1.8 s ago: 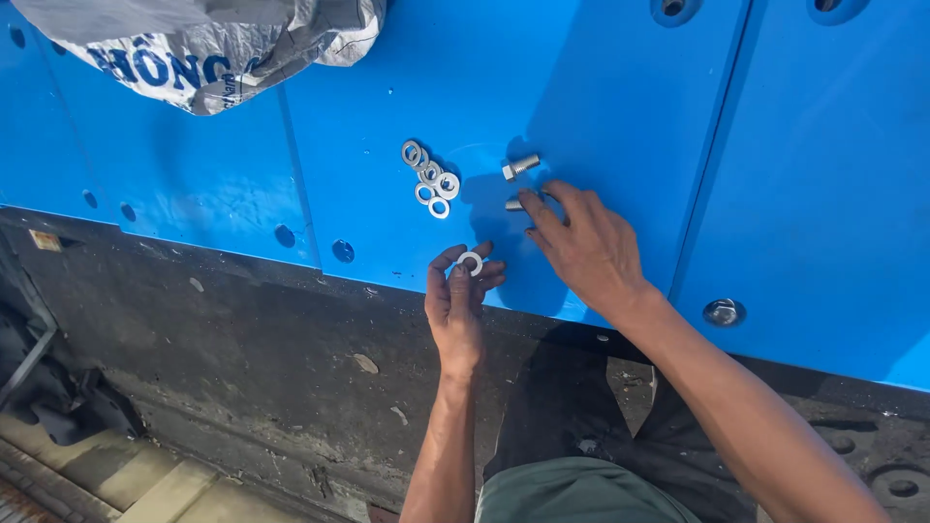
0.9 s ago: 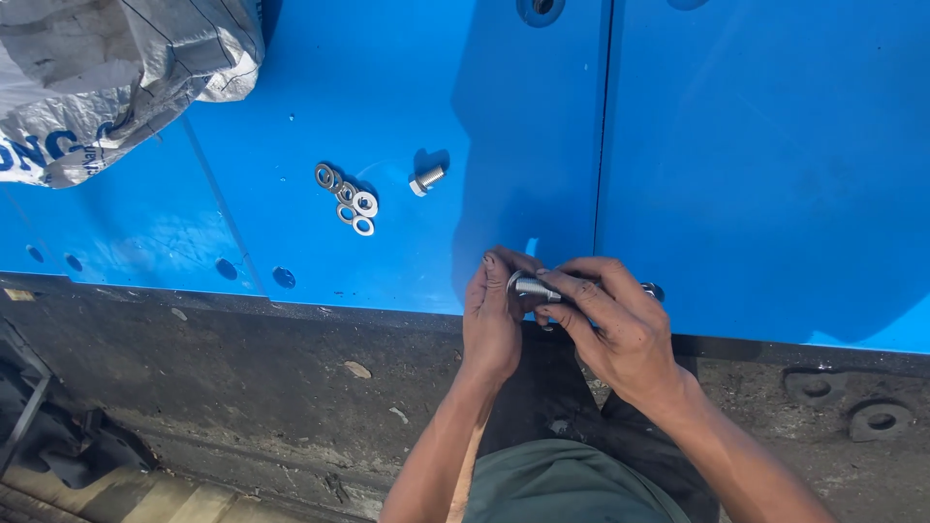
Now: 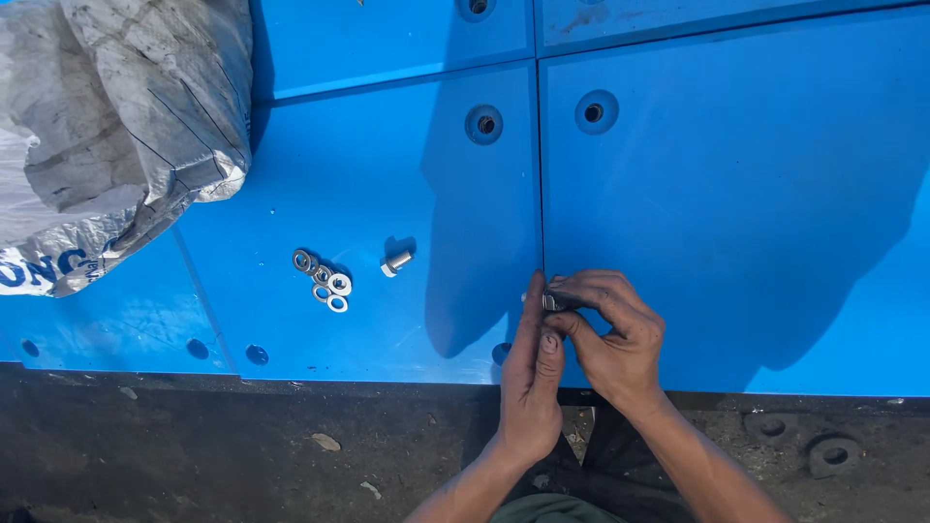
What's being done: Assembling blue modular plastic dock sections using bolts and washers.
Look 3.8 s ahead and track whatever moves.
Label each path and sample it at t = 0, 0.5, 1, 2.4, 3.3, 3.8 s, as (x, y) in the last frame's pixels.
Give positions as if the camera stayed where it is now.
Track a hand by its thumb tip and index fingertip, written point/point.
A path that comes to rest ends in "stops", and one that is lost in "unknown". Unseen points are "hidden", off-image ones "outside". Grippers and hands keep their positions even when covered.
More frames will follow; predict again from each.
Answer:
silver hex bolt: (546, 302) (616, 149) (561, 114) (580, 114) (583, 117) (575, 118)
flat metal washer: (549, 302) (624, 148) (559, 116) (579, 118) hidden hidden
left hand: (544, 335)/(537, 285) (562, 197)/(544, 144) (546, 193)/(540, 146) (550, 189)/(549, 138) stops
right hand: (554, 311)/(561, 285) (619, 166)/(623, 124) (593, 124)/(560, 112) (599, 124)/(584, 98) (594, 133)/(593, 99) (587, 125)/(599, 93)

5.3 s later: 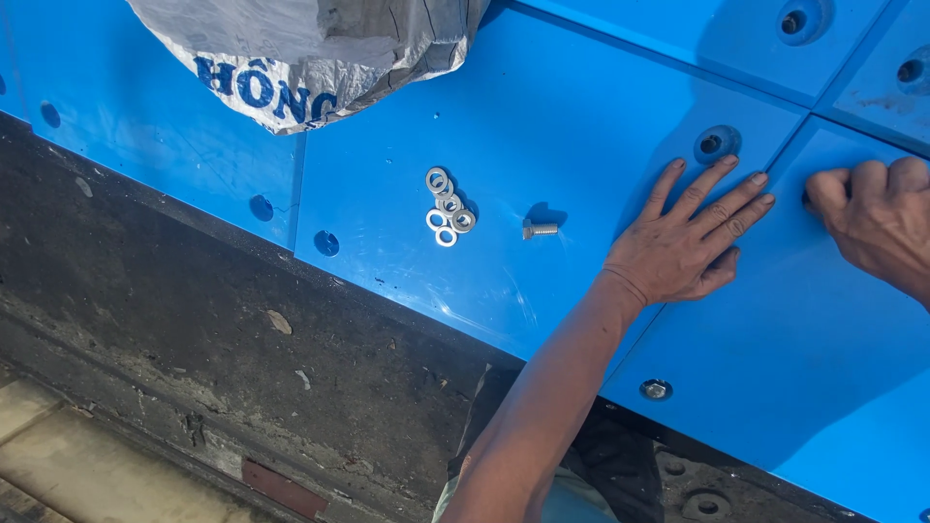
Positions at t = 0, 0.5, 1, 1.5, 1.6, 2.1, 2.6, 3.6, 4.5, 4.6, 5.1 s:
silver hex bolt: hidden (836, 202) (841, 200) (846, 197) (847, 196) (870, 188) (882, 198) stops
silver hex bolt: (539, 228) (539, 228) (539, 228) (539, 228) (539, 228) (539, 228) (627, 307) (827, 489) outside outside outside
flat metal washer: hidden hidden hidden hidden hidden hidden hidden (773, 452) outside outside outside
left hand: (734, 254)/(777, 203) (751, 260)/(797, 206) (756, 259)/(802, 205) (760, 261)/(802, 205) (761, 260)/(800, 206) (771, 262)/(806, 207) (545, 297)/(551, 286) (793, 454)/(773, 442) outside outside outside
right hand: (830, 196)/(858, 201) (870, 212)/(906, 210) (888, 206)/(888, 189) (886, 208)/(893, 188) (876, 207)/(904, 200) (839, 212)/(882, 213) (562, 224)/(567, 205) (827, 512)/(844, 485) outside outside outside

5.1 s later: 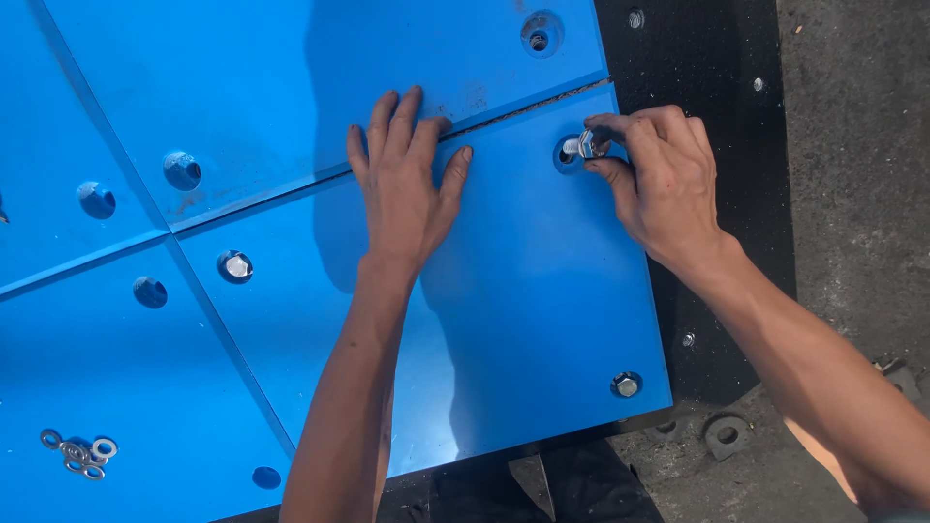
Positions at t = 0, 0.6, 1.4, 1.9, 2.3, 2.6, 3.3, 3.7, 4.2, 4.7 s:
flat metal washer: (586, 145) (564, 157) hidden hidden hidden hidden hidden hidden hidden hidden
left hand: (467, 156)/(450, 135) (466, 154)/(465, 149) (468, 157)/(466, 150) (462, 143)/(454, 148) (441, 131)/(436, 124) (440, 128)/(423, 98) (435, 128)/(416, 94) stops
right hand: (593, 165)/(601, 128) (574, 164)/(575, 156) (570, 170)/(590, 154) (567, 173)/(586, 138) (574, 171)/(605, 141) (586, 156)/(586, 143) (598, 152)/(599, 142) (584, 162)/(601, 139) (571, 167)/(594, 148) (568, 163)/(607, 154)

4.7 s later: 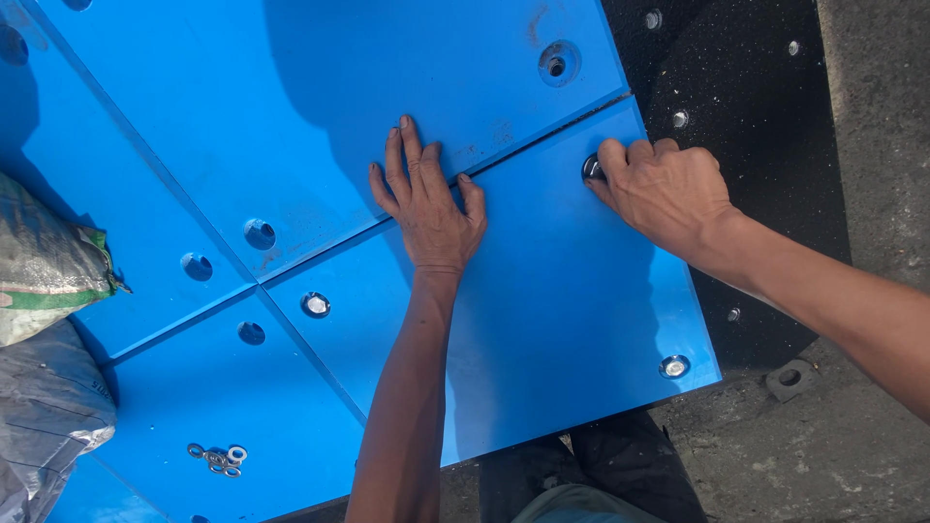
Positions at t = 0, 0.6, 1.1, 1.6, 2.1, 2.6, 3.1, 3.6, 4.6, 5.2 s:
right hand: (595, 191)/(635, 177) (636, 182)/(610, 172) (626, 178)/(595, 168) (594, 192)/(613, 168) (612, 187)/(577, 172) (612, 180)/(592, 164) (609, 184)/(601, 157) (591, 177)/(609, 154) (606, 182)/(643, 155) (599, 178)/(614, 148)

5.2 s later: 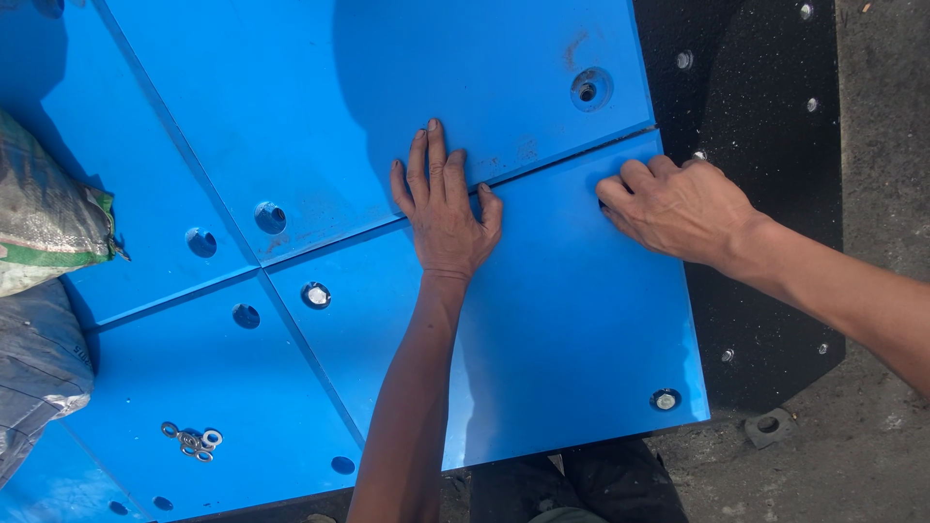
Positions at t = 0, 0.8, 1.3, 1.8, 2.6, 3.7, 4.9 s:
silver hex bolt: (612, 195) (610, 194) (599, 180) (601, 182) (604, 185) (605, 188) (794, 229)
left hand: (479, 188)/(462, 156) (481, 182)/(464, 149) (475, 164)/(454, 131) (490, 171)/(471, 140) (493, 171)/(474, 140) (319, 341)/(290, 340) (323, 338)/(290, 335)
right hand: (610, 215)/(626, 188) (605, 208)/(647, 198) (613, 183)/(640, 166) (650, 183)/(648, 163) (623, 195)/(644, 168) (630, 178)/(640, 139) (712, 337)/(730, 346)

